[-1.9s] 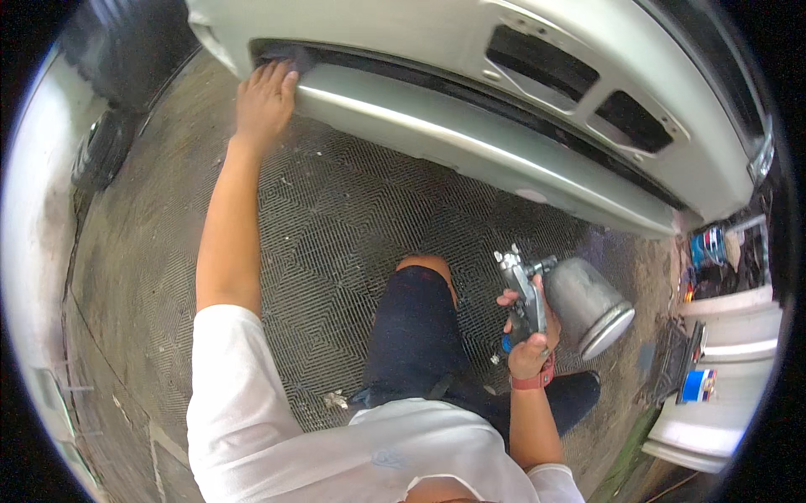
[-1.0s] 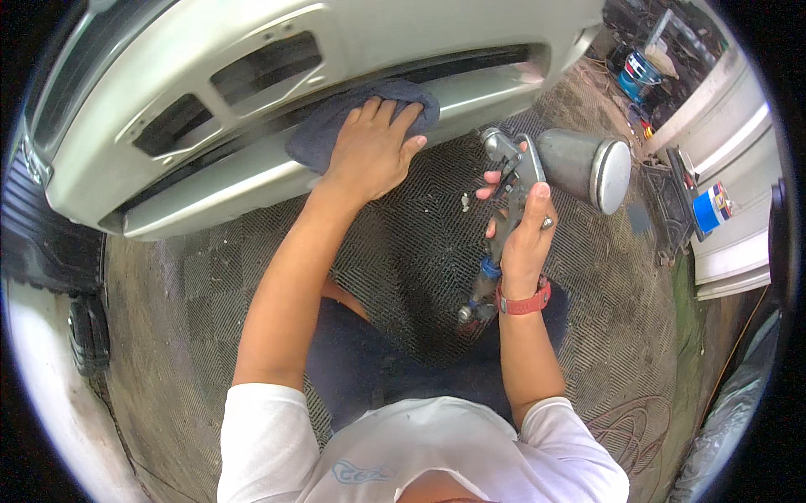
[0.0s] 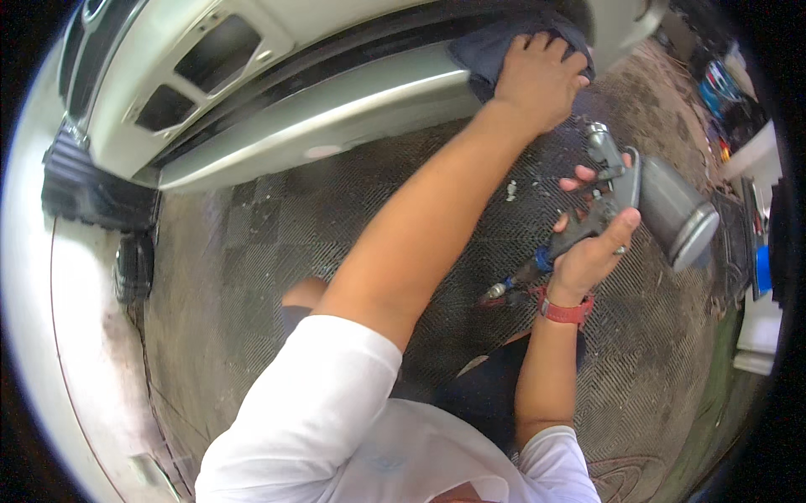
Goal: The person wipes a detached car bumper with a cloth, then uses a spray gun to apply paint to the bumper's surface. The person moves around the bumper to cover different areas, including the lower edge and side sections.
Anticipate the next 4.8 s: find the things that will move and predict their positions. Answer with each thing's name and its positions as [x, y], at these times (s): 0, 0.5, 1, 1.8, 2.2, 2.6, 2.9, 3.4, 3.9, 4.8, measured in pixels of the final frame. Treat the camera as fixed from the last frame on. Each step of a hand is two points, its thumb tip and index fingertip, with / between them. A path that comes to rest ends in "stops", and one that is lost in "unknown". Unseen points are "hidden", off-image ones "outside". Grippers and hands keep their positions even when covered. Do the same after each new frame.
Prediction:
dark blue-gray cloth: [514, 53] [235, 155] [514, 87] [243, 183] [443, 136] [381, 143] [311, 158] [335, 158] [207, 178] [184, 156]
metal paint spray gun with cup: [622, 189] [563, 185] [616, 207] [599, 209] [607, 208] [607, 203] [595, 198] [529, 202] [540, 203] [525, 207]
left hand: [577, 84]/[570, 63] [282, 156]/[256, 142] [542, 101]/[550, 82] [249, 171]/[255, 150] [401, 111]/[436, 97] [335, 171]/[371, 124] [264, 191]/[292, 142] [309, 143]/[320, 130] [180, 176]/[205, 157] [172, 168]/[184, 155]
right hand: [638, 207]/[617, 156] [586, 204]/[556, 157] [639, 225]/[615, 174] [623, 220]/[593, 170] [633, 221]/[604, 173] [628, 213]/[603, 169] [614, 209]/[587, 163] [553, 232]/[516, 162] [555, 243]/[537, 171] [536, 240]/[520, 167]

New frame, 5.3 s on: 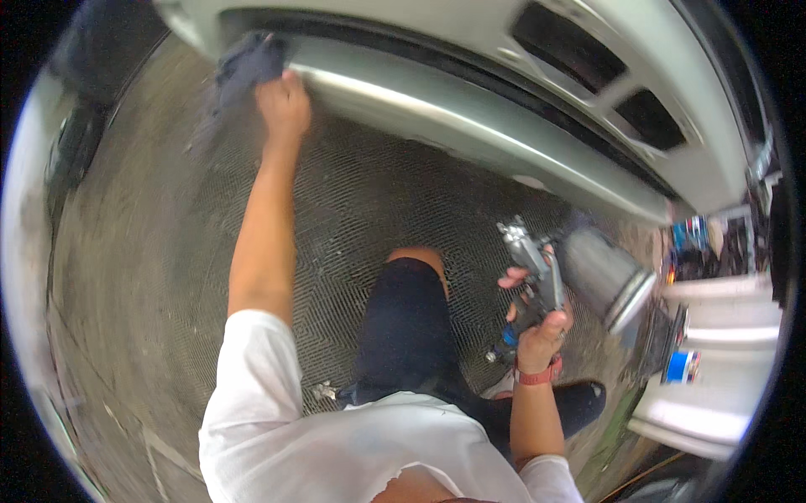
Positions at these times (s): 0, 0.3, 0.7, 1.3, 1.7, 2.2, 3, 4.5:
dark blue-gray cloth: [247, 68] [338, 132] [463, 156] [528, 169] [514, 173] [498, 158] [426, 197] [223, 327]
metal paint spray gun with cup: [547, 277] [539, 277] [555, 280] [575, 239] [573, 233] [589, 248] [568, 226] [556, 237]
left hand: [281, 73]/[279, 82] [401, 169]/[373, 109] [469, 191]/[510, 165] [533, 180]/[547, 170] [518, 188]/[526, 173] [490, 175]/[501, 160] [423, 206]/[422, 190] [228, 329]/[209, 313]
right hand: [566, 318]/[536, 246] [554, 310]/[535, 247] [561, 296]/[561, 258] [585, 246]/[560, 225] [581, 241]/[558, 221] [598, 259]/[583, 233] [582, 233]/[557, 217] [573, 247]/[542, 214]

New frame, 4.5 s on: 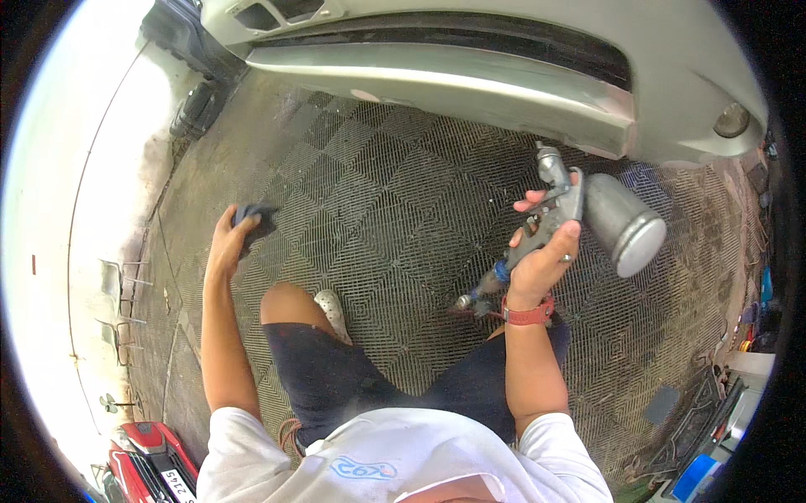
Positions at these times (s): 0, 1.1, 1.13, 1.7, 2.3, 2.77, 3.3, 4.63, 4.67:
dark blue-gray cloth: [254, 221] [387, 149] [387, 148] [385, 134] [365, 129] [377, 128] [374, 126] [373, 133] [372, 132]
metal paint spray gun with cup: [564, 206] [453, 176] [439, 168] [384, 150] [311, 96] [448, 87] [673, 194] [404, 88] [385, 84]
left hand: [253, 220]/[252, 211] [393, 156]/[384, 124] [392, 153]/[382, 122] [392, 140]/[379, 104] [373, 136]/[359, 89] [384, 135]/[371, 89] stops
right hand: [579, 219]/[557, 178] [434, 178]/[462, 160] [419, 174]/[449, 154] [370, 155]/[395, 143] [303, 88]/[317, 98] [442, 71]/[453, 87] [693, 178]/[662, 173] [389, 80]/[417, 88] [367, 79]/[399, 83]

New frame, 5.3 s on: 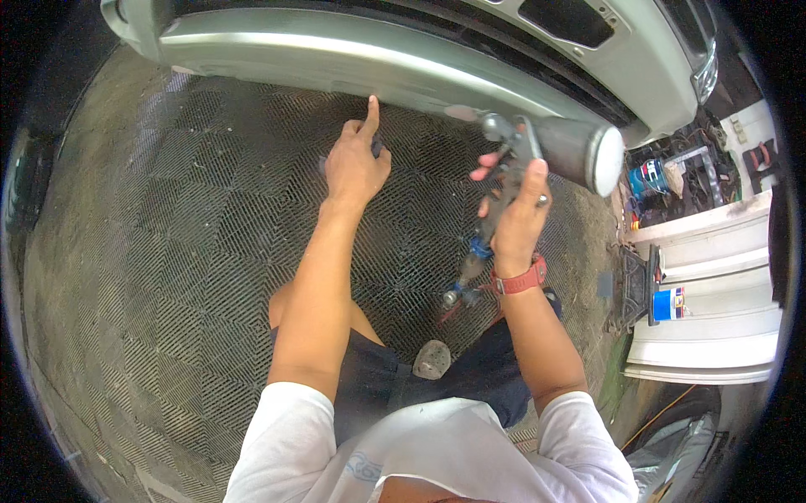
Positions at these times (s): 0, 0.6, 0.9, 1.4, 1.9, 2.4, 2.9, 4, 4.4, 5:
dark blue-gray cloth: [375, 147] [371, 144] [372, 146] [375, 146] [375, 145] [370, 146] [368, 147] [358, 153] [335, 164] [427, 141]
metal paint spray gun with cup: [526, 151] [627, 196] [625, 188] [545, 132] [524, 148] [603, 188] [631, 202] [564, 199] [573, 202] [490, 177]
left hand: [381, 151]/[372, 98] [378, 149]/[367, 98] [378, 149]/[367, 98] [384, 148]/[368, 96] [382, 150]/[368, 96] [377, 151]/[366, 96] [375, 153]/[364, 97] [357, 143]/[329, 88] [345, 149]/[325, 111] [435, 158]/[436, 122]
right hand: [542, 159]/[497, 150] [642, 192]/[616, 181] [639, 184]/[612, 176] [567, 135]/[515, 131] [541, 155]/[495, 151] [616, 192]/[587, 181] [643, 199]/[623, 186] [579, 209]/[561, 185] [584, 210]/[569, 188] [501, 190]/[480, 162]

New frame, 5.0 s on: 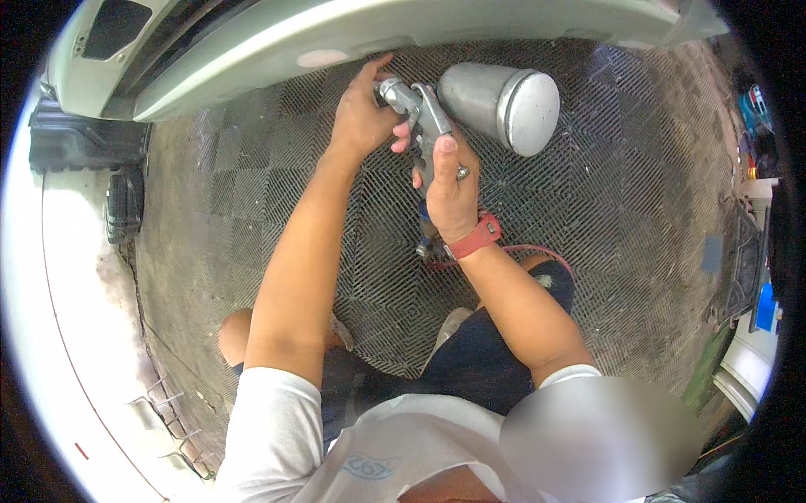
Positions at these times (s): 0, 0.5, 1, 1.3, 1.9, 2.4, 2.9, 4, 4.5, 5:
dark blue-gray cloth: [382, 86] [384, 91] [389, 82] [387, 78] [410, 67] [302, 94] [233, 116] [272, 146] [253, 144] [189, 118]
metal paint spray gun with cup: [433, 116] [443, 113] [444, 114] [443, 116] [434, 115] [331, 145] [219, 150] [135, 121] [133, 123] [134, 130]
left hand: [398, 102]/[388, 59] [397, 80]/[383, 61] [371, 58]/[365, 65] [372, 58]/[370, 63] [392, 50]/[391, 44] [284, 82]/[287, 72] [220, 106]/[223, 90] [257, 137]/[265, 134] [235, 144]/[247, 132] [184, 125]/[190, 118]
right hand: [441, 133]/[424, 95] [452, 123]/[431, 99] [450, 128]/[436, 93] [457, 127]/[416, 121] [445, 125]/[416, 106] [323, 164]/[341, 120] [206, 160]/[228, 129] [126, 137]/[143, 106] [124, 137]/[141, 109] [126, 145]/[140, 116]

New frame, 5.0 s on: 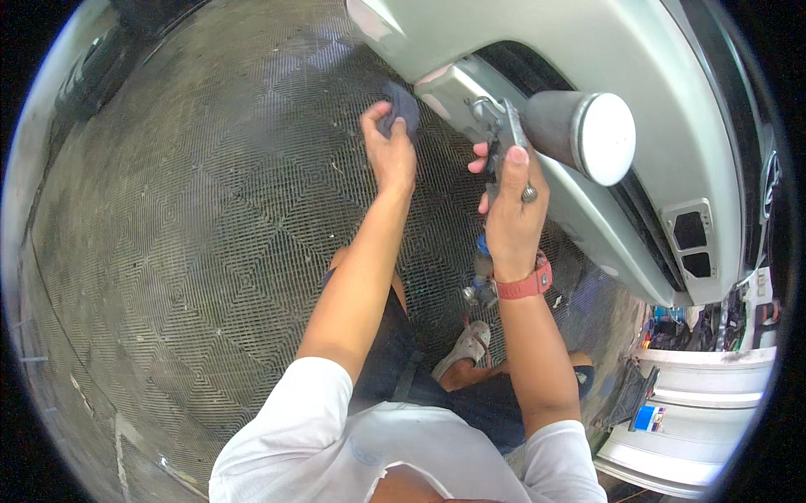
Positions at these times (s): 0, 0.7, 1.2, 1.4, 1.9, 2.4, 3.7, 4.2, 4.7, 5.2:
dark blue-gray cloth: [398, 111] [392, 70] [407, 147] [441, 152] [443, 189] [480, 205] [415, 223] [390, 184] [409, 31] [369, 53]
metal paint spray gun with cup: [511, 133] [517, 156] [507, 176] [516, 185] [529, 208] [539, 239] [523, 256] [524, 206] [508, 143] [481, 110]
left hand: [394, 114]/[387, 105] [429, 76]/[386, 79] [421, 119]/[406, 82] [456, 123]/[438, 72] [452, 166]/[413, 115] [493, 184]/[467, 139] [420, 209]/[416, 205] [395, 156]/[379, 145] [454, 48]/[396, 36] [384, 56]/[367, 4]
right hand: [512, 145]/[506, 118] [520, 172]/[512, 137] [523, 186]/[482, 181] [525, 199]/[508, 168] [541, 218]/[508, 199] [551, 251]/[520, 235] [528, 274]/[521, 236] [535, 227]/[518, 179] [517, 163]/[502, 122] [494, 118]/[481, 103]

